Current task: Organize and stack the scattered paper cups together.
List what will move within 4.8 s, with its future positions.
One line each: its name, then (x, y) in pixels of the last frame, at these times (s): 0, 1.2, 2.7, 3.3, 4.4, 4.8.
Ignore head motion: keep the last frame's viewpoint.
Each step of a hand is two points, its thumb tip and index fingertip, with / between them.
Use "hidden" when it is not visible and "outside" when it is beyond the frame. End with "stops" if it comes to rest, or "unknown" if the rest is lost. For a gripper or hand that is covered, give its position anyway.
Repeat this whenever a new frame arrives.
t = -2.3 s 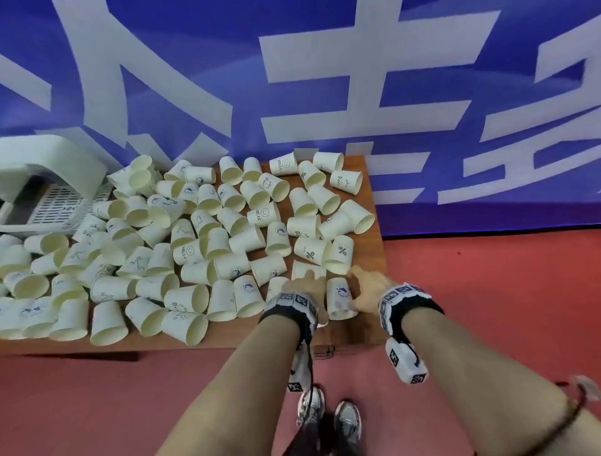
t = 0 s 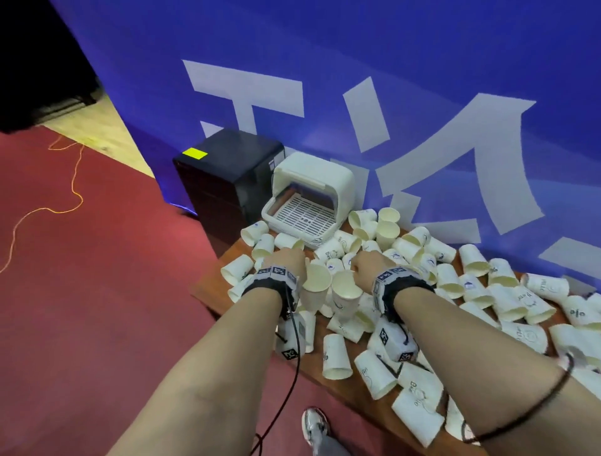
white paper cup: (315, 285) (227, 228) (231, 237) hidden (237, 242) (237, 242)
white paper cup with blue logo: (346, 293) (263, 222) hidden hidden hidden hidden
white paper cup with blue logo: (264, 247) (264, 247) (264, 247) (264, 246) (271, 243) (277, 228)
left hand: (296, 266)/(295, 268) (214, 221)/(216, 222) (225, 222)/(226, 224) (251, 233)/(247, 234) (245, 223)/(253, 223) (246, 216)/(245, 216)
right hand: (361, 271)/(359, 275) (275, 211)/(275, 213) (259, 217)/(258, 223) (259, 242)/(267, 230) (280, 227)/(279, 226) (284, 209)/(287, 209)

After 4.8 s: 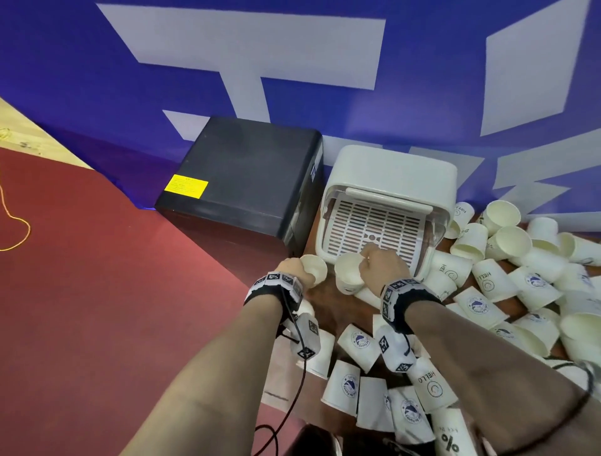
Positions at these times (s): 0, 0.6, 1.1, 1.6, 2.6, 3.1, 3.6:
white paper cup with blue logo: (349, 273) (327, 256) (319, 271) stops
left hand: (304, 273)/(297, 265) (308, 279)/(308, 275) (306, 274)/(296, 262) (374, 296)/(379, 292) outside outside outside
right hand: (369, 257)/(366, 250) (347, 244)/(341, 239) (342, 257)/(341, 254) (414, 297)/(411, 305) outside outside outside

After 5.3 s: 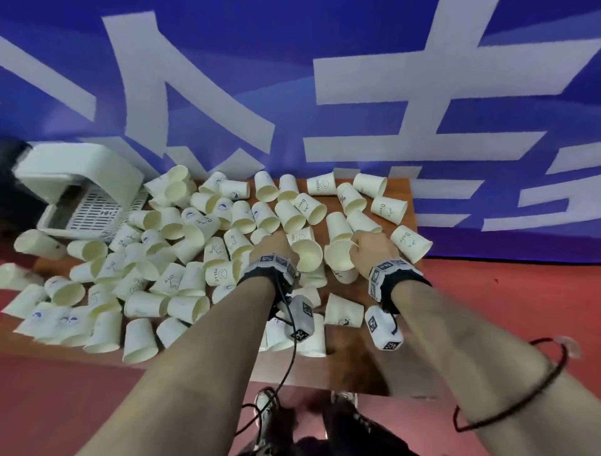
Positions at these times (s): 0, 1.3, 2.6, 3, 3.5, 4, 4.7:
white paper cup with percent sign: (306, 256) (11, 324) (0, 276) (18, 277) (33, 276) (25, 270) (23, 269)
white paper cup with percent sign: (341, 258) (54, 302) (23, 234) (31, 236) (39, 243) stops
left hand: (289, 251)/(288, 250) outside outside outside outside/(6, 282) outside (67, 276)/(73, 279)
right hand: (359, 246)/(357, 242) (34, 294)/(41, 291) (1, 219)/(11, 217) (8, 220)/(21, 218) (23, 230)/(34, 230) (38, 227)/(45, 232) (112, 295)/(113, 309)

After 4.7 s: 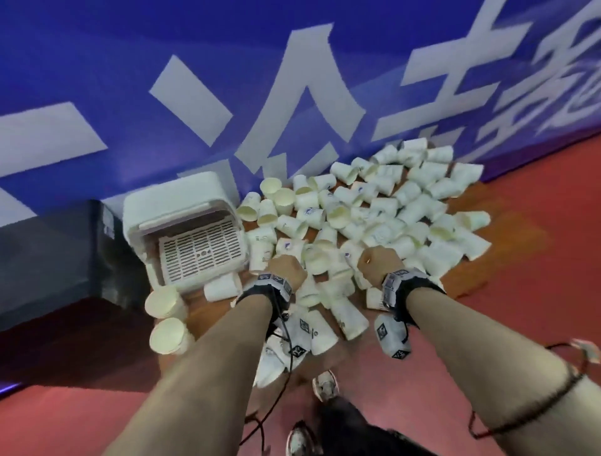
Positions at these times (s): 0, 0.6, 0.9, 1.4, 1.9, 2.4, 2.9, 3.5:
white paper cup: hidden (444, 227) (444, 227) (446, 225) (449, 211) (419, 196) (350, 262) (198, 346)
white paper cup with blue logo: (472, 220) (472, 220) (472, 220) (464, 217) (473, 210) (439, 188) (364, 236) (240, 304)
left hand: (305, 271)/(302, 277) (433, 241)/(427, 247) (453, 230)/(445, 238) (438, 225)/(428, 213) (439, 205)/(432, 212) (408, 198)/(408, 208) (337, 271)/(345, 285) (187, 365)/(195, 374)
right hand: (367, 259)/(370, 273) (513, 248)/(507, 256) (528, 237)/(520, 243) (468, 213)/(474, 209) (491, 198)/(493, 199) (459, 177)/(457, 180) (380, 219)/(373, 219) (249, 284)/(242, 284)

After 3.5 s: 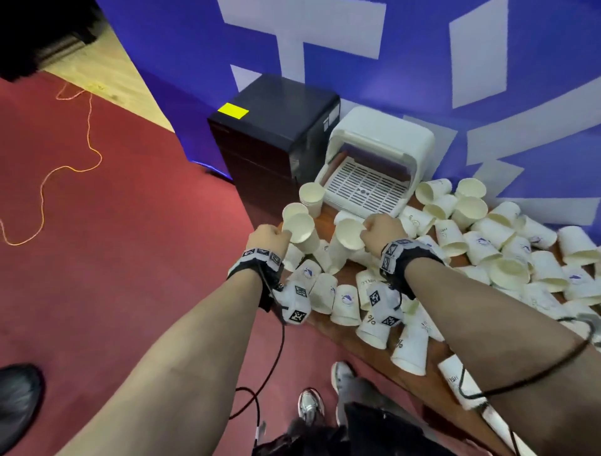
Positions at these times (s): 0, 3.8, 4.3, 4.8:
white paper cup with percent sign: hidden (345, 189) (333, 206) (333, 211)
right hand: (366, 232)/(362, 228) (356, 190)/(356, 186) (349, 203)/(343, 194) (422, 269)/(416, 273)

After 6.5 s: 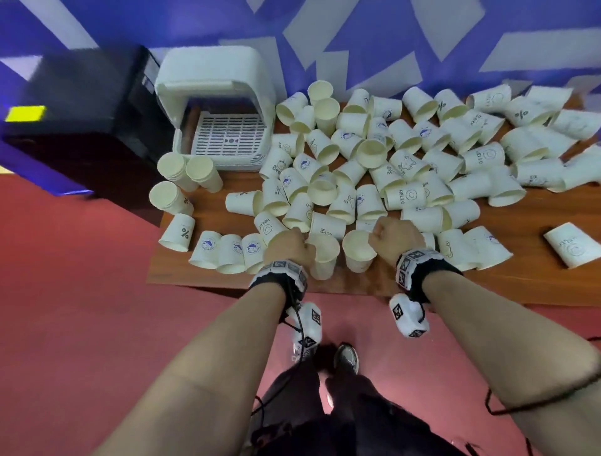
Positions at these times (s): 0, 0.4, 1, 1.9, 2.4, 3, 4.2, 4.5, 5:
white paper cup: (322, 254) (241, 215) (180, 159) (167, 192) (161, 189) (166, 197) stops
white paper cup with smiley print: (359, 249) (287, 207) (231, 165) (202, 156) (200, 169) stops
white paper cup with blue logo: (231, 254) (231, 254) (231, 254) (231, 254) (231, 254) (231, 254) (208, 248) (197, 229) (198, 198)
white paper cup with blue logo: (254, 252) (254, 252) (254, 252) (254, 252) (254, 252) (254, 252) (225, 253) (219, 207) (224, 175)
left hand: (306, 243)/(299, 243) (223, 219)/(221, 235) (164, 168)/(168, 175) (158, 183)/(164, 191) (165, 181)/(172, 193) (184, 236)/(190, 238) (183, 249)/(183, 242) (173, 229)/(171, 232) (190, 202)/(187, 205)
right hand: (372, 234)/(376, 237) (303, 193)/(303, 197) (239, 143)/(243, 150) (205, 138)/(205, 144) (227, 149)/(223, 155) (258, 205)/(256, 211) (224, 249)/(228, 241) (225, 200)/(223, 197) (228, 171)/(230, 168)

